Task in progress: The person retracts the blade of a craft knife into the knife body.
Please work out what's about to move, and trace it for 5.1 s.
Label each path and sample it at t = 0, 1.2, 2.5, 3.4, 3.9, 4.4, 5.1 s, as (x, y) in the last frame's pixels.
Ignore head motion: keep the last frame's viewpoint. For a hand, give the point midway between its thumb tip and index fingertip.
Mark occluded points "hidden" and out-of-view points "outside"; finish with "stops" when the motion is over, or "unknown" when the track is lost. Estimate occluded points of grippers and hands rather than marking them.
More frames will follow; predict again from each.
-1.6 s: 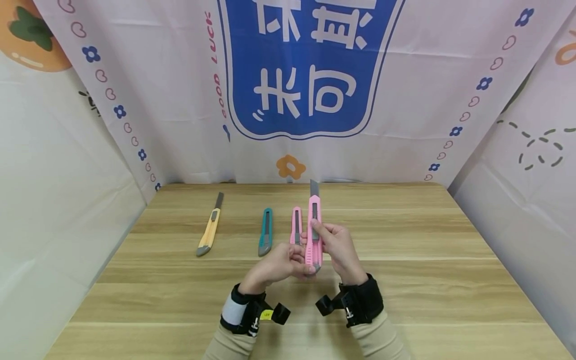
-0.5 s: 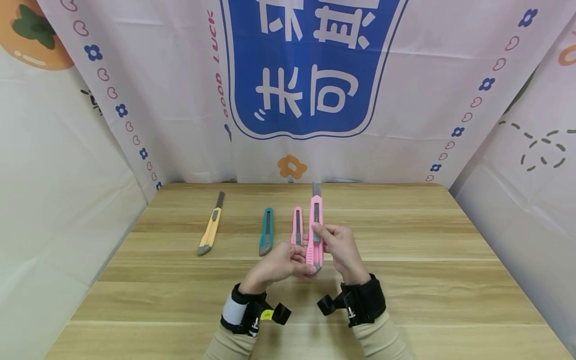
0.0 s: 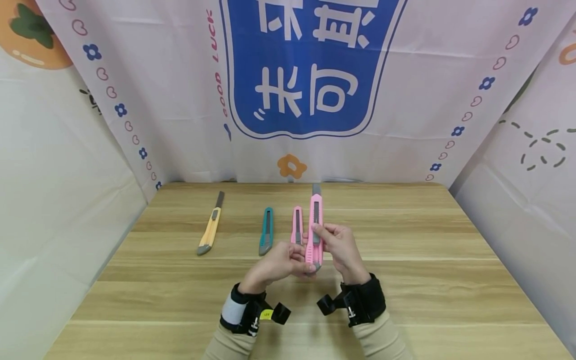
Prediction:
pink craft knife: (315, 231) (317, 226) (315, 220) (316, 220) (316, 220) (322, 216) (322, 217)
left hand: (308, 265) (308, 259) stops
right hand: (304, 226) (307, 224) (303, 219) (307, 223) (306, 223) (313, 216) (310, 220)

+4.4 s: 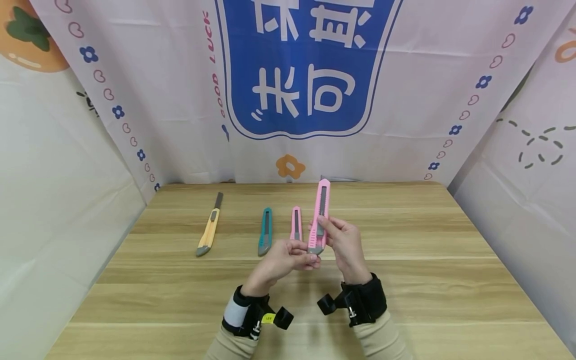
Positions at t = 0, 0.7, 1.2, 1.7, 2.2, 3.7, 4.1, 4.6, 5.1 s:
pink craft knife: (320, 216) (320, 217) (319, 217) (318, 216) (317, 216) (320, 213) (315, 215) (311, 214) (285, 208)
left hand: (309, 255) (308, 256) (308, 256) (308, 256) (307, 255) (306, 236) (304, 236) (297, 235) (275, 227)

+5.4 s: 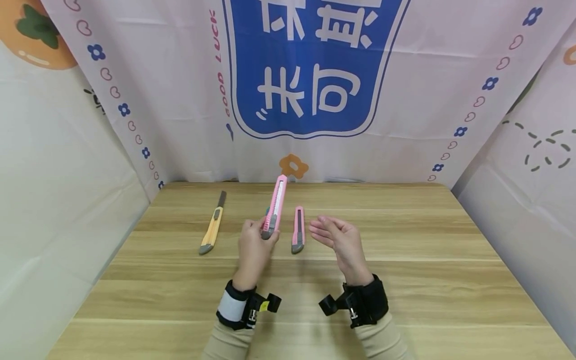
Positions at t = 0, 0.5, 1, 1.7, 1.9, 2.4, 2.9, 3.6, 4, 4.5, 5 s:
pink craft knife: (275, 207) (246, 212) (238, 225) (239, 230) stops
left hand: (264, 225) (238, 229) (231, 240) (232, 242) (231, 242) (231, 243) (229, 244) (203, 242) (205, 243) (208, 243) (211, 238)

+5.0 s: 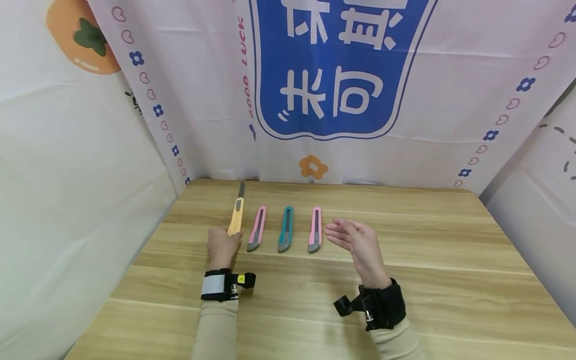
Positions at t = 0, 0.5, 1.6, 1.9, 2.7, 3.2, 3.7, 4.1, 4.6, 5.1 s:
yellow craft knife: (236, 218) (258, 209) (326, 220) (330, 224) (331, 225) (334, 224) (332, 225) (334, 228) (338, 236) (339, 243)
left hand: (231, 232) (248, 225) (314, 242) (319, 245) (324, 250) (324, 260) (323, 262) (326, 266) (328, 274) (331, 283)

